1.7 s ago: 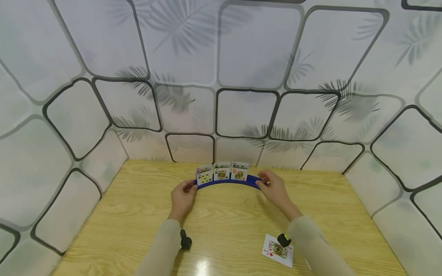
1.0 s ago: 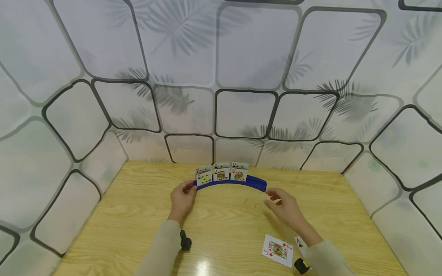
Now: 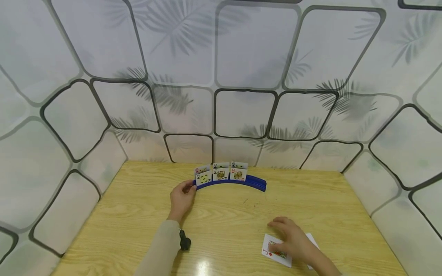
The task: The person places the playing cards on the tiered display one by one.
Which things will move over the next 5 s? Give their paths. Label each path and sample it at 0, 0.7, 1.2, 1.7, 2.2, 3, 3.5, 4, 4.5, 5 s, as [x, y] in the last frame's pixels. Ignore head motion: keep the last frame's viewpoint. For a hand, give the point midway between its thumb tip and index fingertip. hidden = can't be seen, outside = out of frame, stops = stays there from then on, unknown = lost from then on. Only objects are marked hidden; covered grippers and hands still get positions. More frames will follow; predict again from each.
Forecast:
jack of diamonds playing card: [277, 251] [275, 247] [275, 245] [275, 245] [275, 246] [275, 238] [277, 225] [275, 205] [265, 189] [264, 181]
right hand: [267, 236] [267, 236] [266, 235] [265, 235] [266, 236] [275, 223] [277, 210] [276, 195] [273, 185] [273, 177]

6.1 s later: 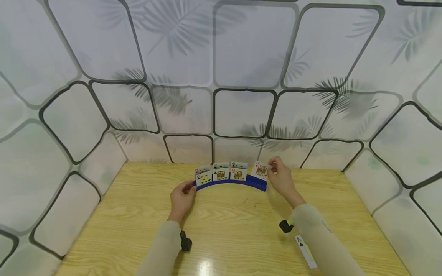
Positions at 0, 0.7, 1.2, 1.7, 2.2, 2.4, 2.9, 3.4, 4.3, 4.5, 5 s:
right hand: [269, 167] [266, 167] [265, 168] [264, 167] [269, 170] [274, 173] [285, 188] [294, 202] [304, 223] [305, 228] [304, 234]

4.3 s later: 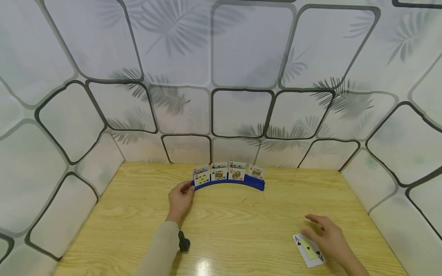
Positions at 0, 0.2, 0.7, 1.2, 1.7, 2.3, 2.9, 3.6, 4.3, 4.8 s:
ace of clubs playing card: [309, 249] [309, 249] [308, 248] [306, 244] [305, 242] [305, 241] [305, 241] [301, 234] [289, 212] [279, 202]
right hand: [302, 223] [303, 227] [302, 233] [301, 233] [301, 232] [301, 232] [301, 232] [305, 223] [296, 206] [285, 197]

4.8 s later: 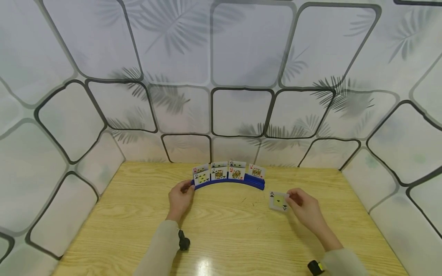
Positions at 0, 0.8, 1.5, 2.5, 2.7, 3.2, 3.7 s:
ace of clubs playing card: [278, 202] [265, 189] [257, 181] stops
right hand: [285, 196] [273, 186] [265, 179] [261, 178] stops

